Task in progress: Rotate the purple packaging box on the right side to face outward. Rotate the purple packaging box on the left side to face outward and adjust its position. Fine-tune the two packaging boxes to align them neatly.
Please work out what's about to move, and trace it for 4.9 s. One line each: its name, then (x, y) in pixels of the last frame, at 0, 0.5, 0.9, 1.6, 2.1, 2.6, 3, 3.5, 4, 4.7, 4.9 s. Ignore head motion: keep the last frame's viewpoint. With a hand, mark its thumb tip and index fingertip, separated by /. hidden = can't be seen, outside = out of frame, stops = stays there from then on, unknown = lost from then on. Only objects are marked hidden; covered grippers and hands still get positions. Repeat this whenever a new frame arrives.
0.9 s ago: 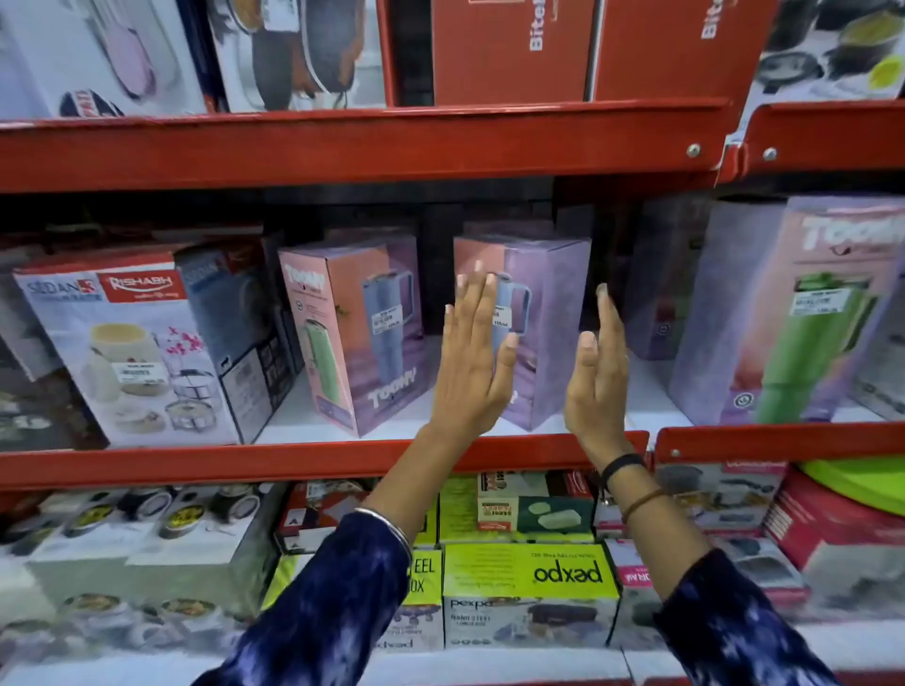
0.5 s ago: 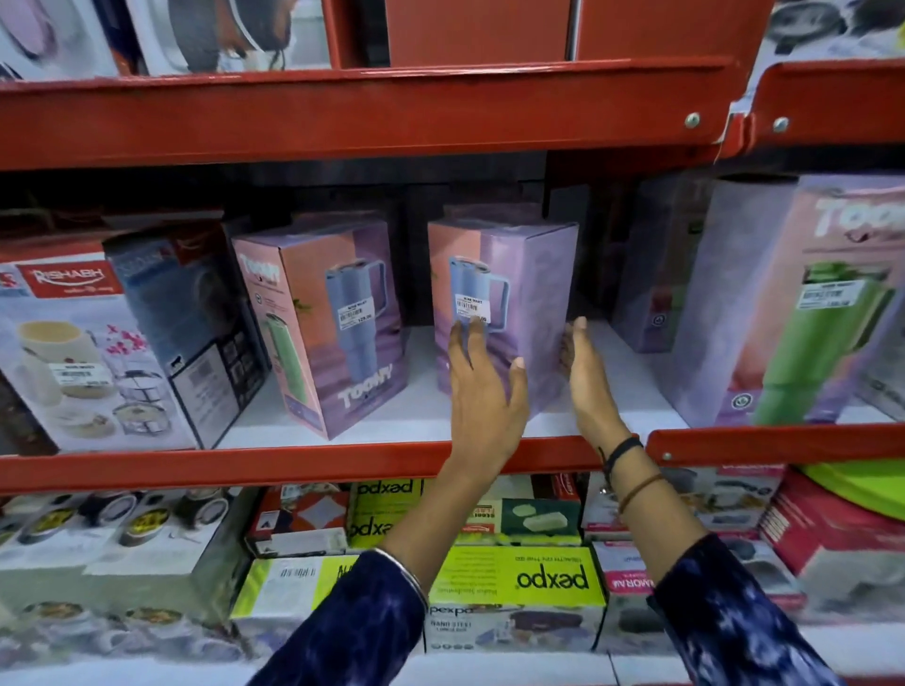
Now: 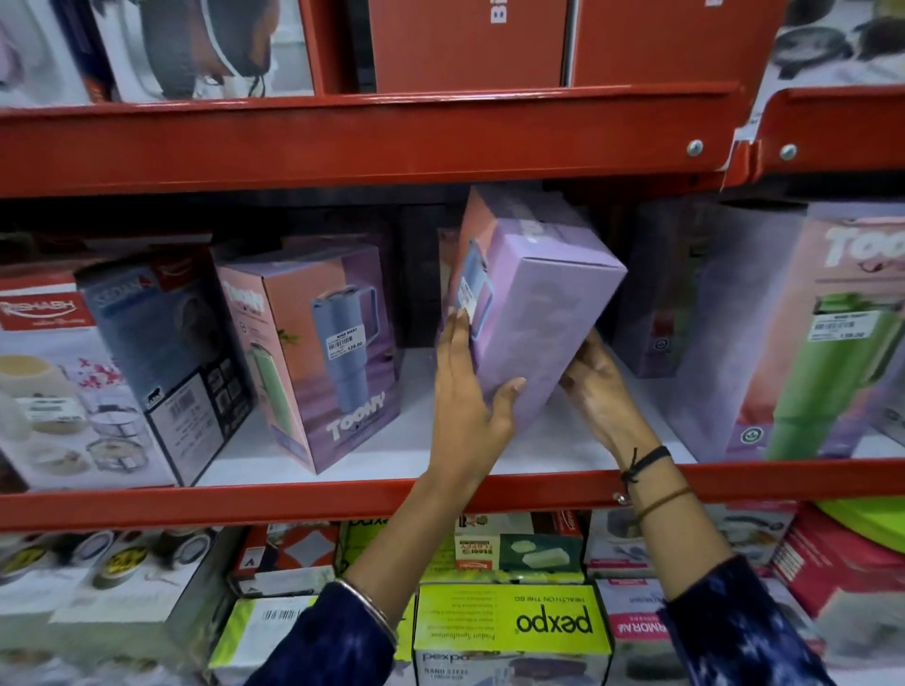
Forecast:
purple Toony tumbler box: (529, 306) (496, 307) (506, 330) (498, 351) stops
purple Toony tumbler box: (312, 354) (312, 354) (312, 354) (312, 354) (315, 350) (308, 342) (327, 337) (333, 350) (322, 355) (304, 374) (300, 377)
left hand: (522, 372)/(462, 315) (479, 358)/(443, 303) (474, 347)/(438, 293) (379, 380)/(373, 338) (250, 353)/(240, 323) (191, 340)/(249, 317) (168, 316)/(226, 300) (181, 353)/(250, 339) (166, 366)/(232, 334) (72, 426)/(192, 370) (67, 436)/(189, 376)
right hand: (540, 349)/(551, 309) (539, 330)/(567, 277) (556, 348)/(568, 331) (518, 374)/(532, 360) (286, 406)/(341, 345) (252, 398)/(349, 327) (284, 389)/(381, 312) (356, 388)/(381, 334) (388, 367)/(387, 361) (403, 402)/(375, 395) (400, 409)/(367, 401)

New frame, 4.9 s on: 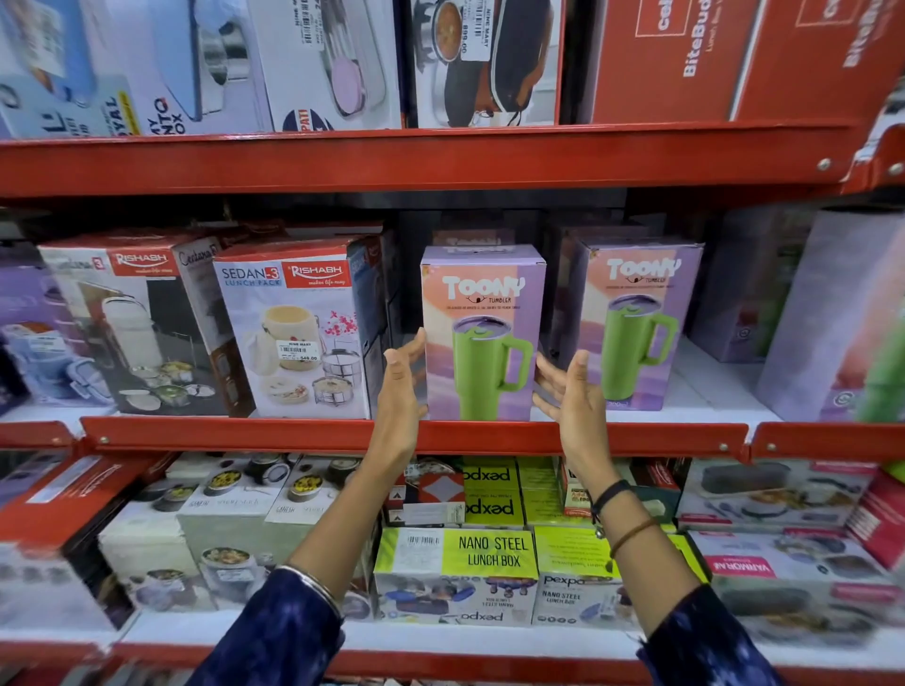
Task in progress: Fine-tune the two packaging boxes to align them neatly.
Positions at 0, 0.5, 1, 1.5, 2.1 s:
purple Toony tumbler box: (632, 325) (632, 325) (636, 324) (651, 333) (666, 337)
left hand: (399, 348)/(430, 323) (563, 352)/(554, 317) (576, 323)/(577, 305) (587, 337)/(583, 316) (611, 341)/(580, 318)
right hand: (576, 356)/(533, 355) (695, 351)/(659, 335) (730, 325)/(676, 325) (762, 345)/(683, 342) (758, 348)/(707, 349)

